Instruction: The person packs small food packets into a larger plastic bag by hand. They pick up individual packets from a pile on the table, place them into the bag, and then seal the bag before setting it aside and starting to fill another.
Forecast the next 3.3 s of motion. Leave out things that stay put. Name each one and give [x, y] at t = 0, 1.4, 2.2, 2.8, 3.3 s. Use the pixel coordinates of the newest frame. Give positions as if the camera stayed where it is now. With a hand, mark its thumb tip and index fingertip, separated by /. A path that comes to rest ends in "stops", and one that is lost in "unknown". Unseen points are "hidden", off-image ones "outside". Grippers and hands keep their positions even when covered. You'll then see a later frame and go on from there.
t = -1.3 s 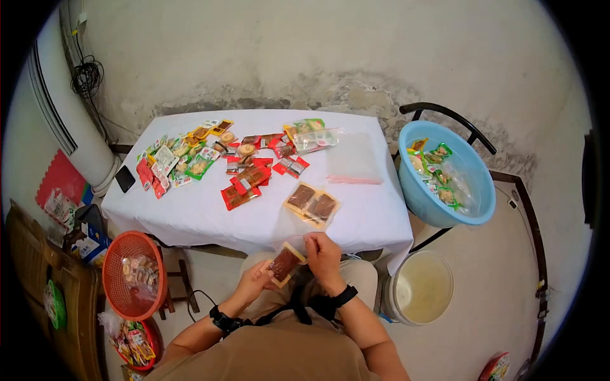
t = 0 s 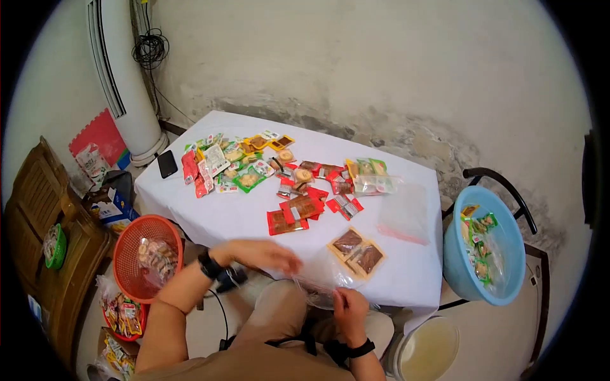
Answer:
brown snack packet with yellow border: [281, 143] [300, 293] [341, 276] [349, 247] [348, 245]
left hand: [288, 266]/[299, 264] [275, 293]/[283, 285] [319, 285]/[327, 270] [334, 257]/[338, 237] [333, 277]/[339, 258]
right hand: [334, 291]/[338, 290] [341, 278]/[342, 273] [334, 288]/[337, 284] [329, 291]/[332, 285] [334, 301]/[338, 292]

